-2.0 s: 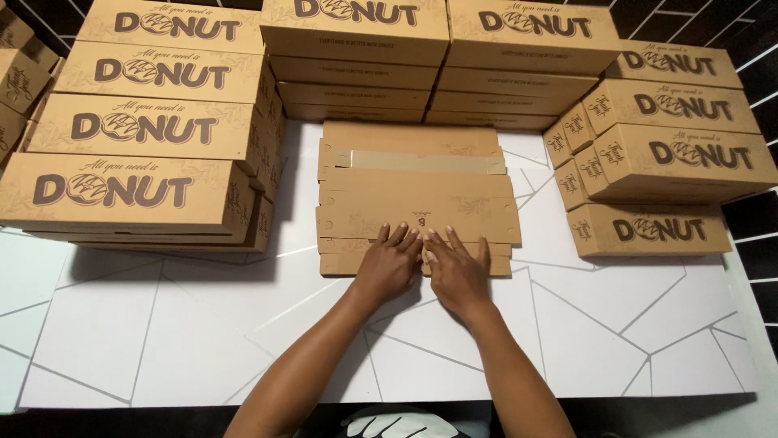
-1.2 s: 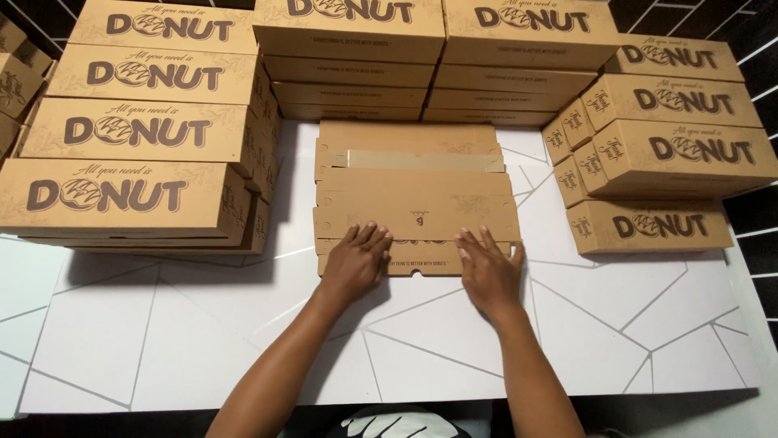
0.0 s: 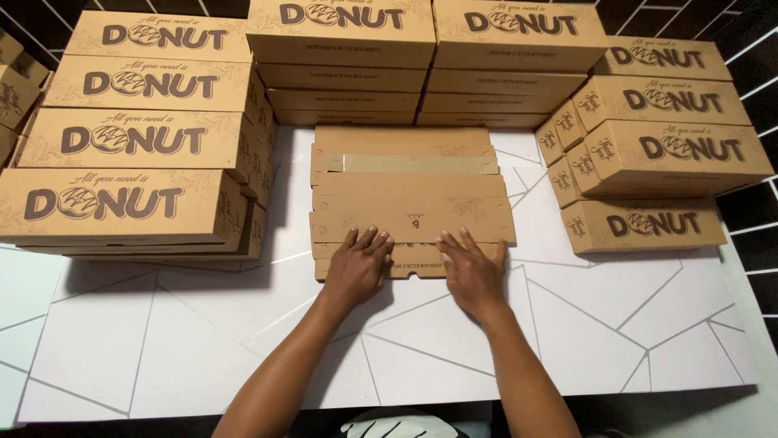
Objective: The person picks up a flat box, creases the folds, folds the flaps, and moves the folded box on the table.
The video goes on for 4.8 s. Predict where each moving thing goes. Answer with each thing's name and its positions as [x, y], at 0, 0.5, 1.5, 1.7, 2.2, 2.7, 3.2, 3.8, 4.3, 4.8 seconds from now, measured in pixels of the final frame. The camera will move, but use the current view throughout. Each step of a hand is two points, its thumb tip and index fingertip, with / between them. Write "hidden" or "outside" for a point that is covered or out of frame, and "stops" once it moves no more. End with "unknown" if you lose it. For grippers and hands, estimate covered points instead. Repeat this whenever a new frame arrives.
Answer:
flat brown cardboard donut box: [412, 202] [412, 202] [410, 202] [413, 201] [419, 208] [420, 192] [412, 189] [409, 185] stops
left hand: [390, 256]/[394, 241] [403, 259]/[409, 246] [340, 245]/[333, 225] [340, 248]/[311, 216] [335, 252]/[318, 232] [328, 213]/[317, 193] [343, 207]/[317, 171] [403, 257]/[402, 232] [392, 251]/[390, 232] [387, 254]/[378, 229]
right hand: [446, 253]/[436, 244] [427, 255]/[420, 243] [493, 248]/[490, 239] [502, 239]/[518, 226] [514, 241]/[521, 236] [531, 215]/[537, 209] [480, 223]/[499, 198] [419, 252]/[424, 233] [432, 249]/[434, 233] [462, 240]/[462, 233]

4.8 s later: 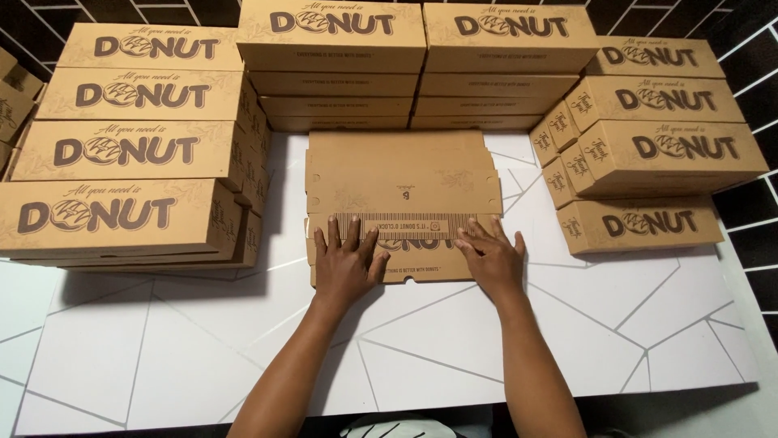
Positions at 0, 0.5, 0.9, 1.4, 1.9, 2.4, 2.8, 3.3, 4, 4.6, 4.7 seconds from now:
left hand: [385, 256]/[375, 231] [403, 254]/[401, 237] [384, 250]/[384, 237] [386, 248]/[384, 234] [412, 251]/[412, 238] [414, 248]/[412, 238] [401, 247]/[398, 237] [382, 245]/[379, 238] [390, 247]/[387, 242] [377, 245]/[374, 238] [393, 247]/[389, 239]
right hand: [459, 241]/[460, 233] [428, 247]/[430, 239] [458, 249]/[449, 236] [452, 251]/[442, 236] [446, 247]/[440, 236] [427, 251]/[420, 240] [434, 254]/[426, 240] [456, 251]/[450, 239] [428, 254]/[421, 243] [440, 253]/[433, 240] [420, 254]/[413, 242]

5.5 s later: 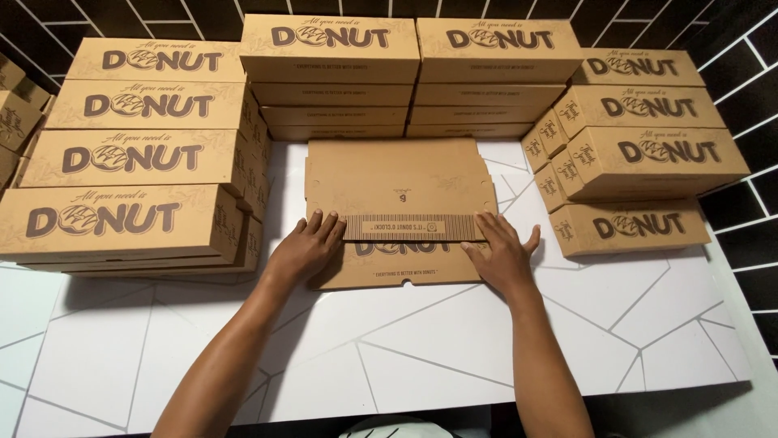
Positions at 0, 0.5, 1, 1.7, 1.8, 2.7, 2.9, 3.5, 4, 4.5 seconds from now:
flat brown cardboard donut box: [402, 192] [402, 185] [405, 206] [401, 228] [403, 230] [400, 235] stops
left hand: [334, 244]/[341, 224] [326, 211]/[332, 206] [300, 180]/[318, 160] [360, 258]/[350, 187] [360, 252]/[349, 190] [342, 194]/[341, 169] [338, 183]/[345, 173] [387, 197]/[384, 177] [388, 199]/[388, 175] [350, 192]/[359, 172]
right hand: [466, 247]/[475, 217] [462, 231]/[465, 212] [512, 172]/[503, 167] [443, 253]/[451, 205] [444, 250]/[454, 197] [423, 203]/[423, 179] [420, 205]/[421, 179] [414, 206]/[417, 181] [400, 197]/[400, 177] [433, 191]/[427, 173]

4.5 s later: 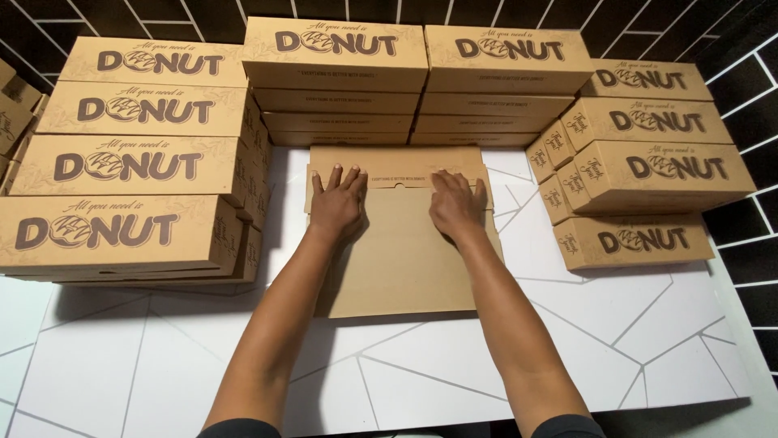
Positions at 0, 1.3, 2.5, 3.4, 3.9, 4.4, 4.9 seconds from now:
flat brown cardboard donut box: [400, 241] [400, 244] [399, 235] [398, 220] [398, 212] stops
left hand: [355, 195]/[364, 175] [355, 198]/[365, 179] [353, 186]/[343, 167] [366, 289]/[368, 281] [400, 268]/[382, 219] [404, 273]/[388, 223] [403, 270]/[388, 221]
right hand: [439, 196]/[434, 177] [444, 201]/[432, 179] [450, 235]/[443, 218] [480, 281]/[466, 270] [491, 282]/[502, 260] [456, 286]/[461, 271] [452, 292]/[465, 269]

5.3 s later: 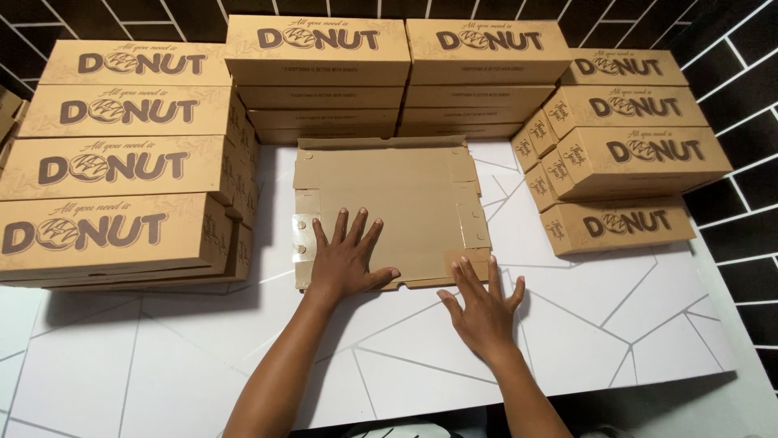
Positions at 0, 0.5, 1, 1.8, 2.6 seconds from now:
right hand: [441, 291]/[455, 268] [435, 289]/[451, 267] [443, 289]/[454, 265] [440, 293]/[455, 272] [457, 278]/[458, 271]

